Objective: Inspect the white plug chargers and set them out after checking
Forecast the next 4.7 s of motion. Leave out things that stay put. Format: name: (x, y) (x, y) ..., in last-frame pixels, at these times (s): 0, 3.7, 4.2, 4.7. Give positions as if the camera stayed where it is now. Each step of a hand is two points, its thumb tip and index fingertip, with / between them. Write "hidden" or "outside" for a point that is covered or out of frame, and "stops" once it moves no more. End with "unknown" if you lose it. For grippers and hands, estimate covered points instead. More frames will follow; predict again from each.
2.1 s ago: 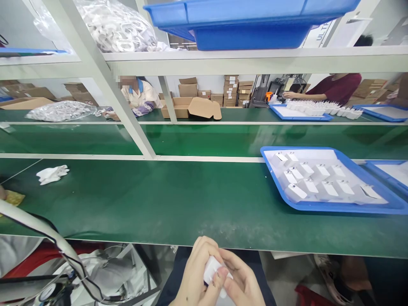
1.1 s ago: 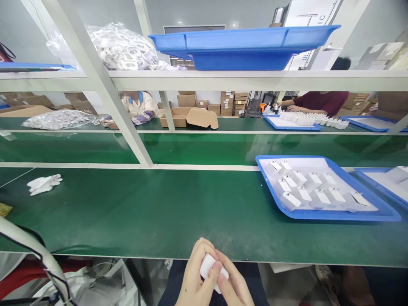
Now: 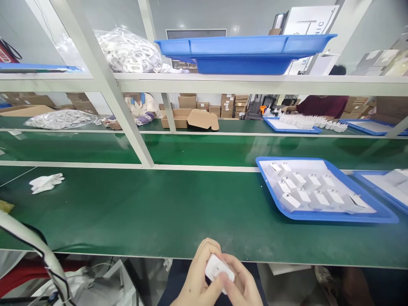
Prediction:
white plug charger: (219, 271) outside (220, 302) (222, 297)
left hand: (224, 272)/(222, 264) outside/(223, 298) (224, 295)/(222, 292) (233, 301)/(225, 288)
right hand: (224, 278)/(218, 259) (230, 302)/(230, 305) unknown

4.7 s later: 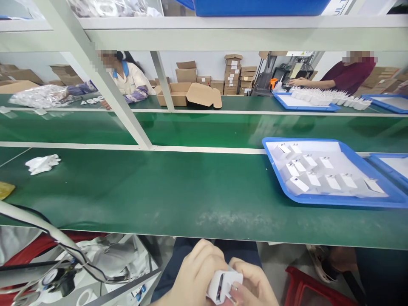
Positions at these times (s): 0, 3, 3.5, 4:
white plug charger: (224, 286) (214, 259) (213, 265) (214, 266)
left hand: (237, 294)/(228, 275) (217, 253)/(209, 258) (220, 261)/(207, 263) (218, 263)/(212, 263)

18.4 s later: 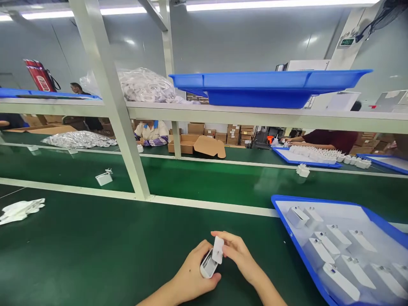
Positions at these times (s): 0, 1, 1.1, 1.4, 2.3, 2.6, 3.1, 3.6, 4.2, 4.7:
white plug charger: (210, 262) (205, 287) (203, 299) (210, 291) (207, 250) (206, 248) (204, 258) (202, 268) (202, 269) (201, 261)
left hand: (213, 275)/(215, 262) (215, 269)/(220, 286) (210, 257)/outside (209, 257)/(228, 295) (197, 251)/(207, 235) (207, 263)/(206, 239) (209, 261)/(203, 248) (203, 267)/(203, 256) (202, 267)/(204, 260) (203, 254)/(203, 256)
right hand: (220, 244)/(212, 235) (215, 243)/(214, 249) (210, 255)/(209, 259) (214, 243)/(210, 245) (210, 250)/(208, 268) (211, 247)/(218, 261) (206, 265)/(214, 280) (203, 275)/(216, 291) (202, 274)/(209, 290) (202, 262)/(194, 251)

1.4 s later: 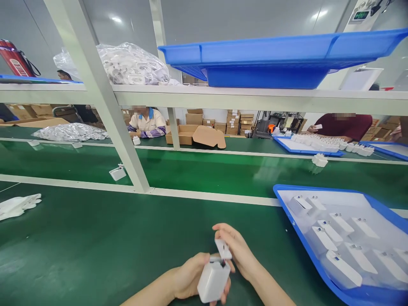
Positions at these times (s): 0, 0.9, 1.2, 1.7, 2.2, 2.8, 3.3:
white plug charger: (214, 279) (209, 240) (209, 238) (207, 247) (205, 257) (205, 259) (204, 251)
left hand: (212, 248)/(231, 282) (199, 241)/(209, 226) (209, 253)/(208, 230) (212, 252)/(205, 239) (206, 258)/(206, 249) (205, 258)/(207, 252) (206, 246)/(205, 247)
right hand: (217, 234)/(212, 235) (213, 241)/(211, 258) (214, 238)/(221, 251) (209, 256)/(217, 269) (206, 265)/(219, 280) (205, 265)/(213, 279) (205, 254)/(196, 243)

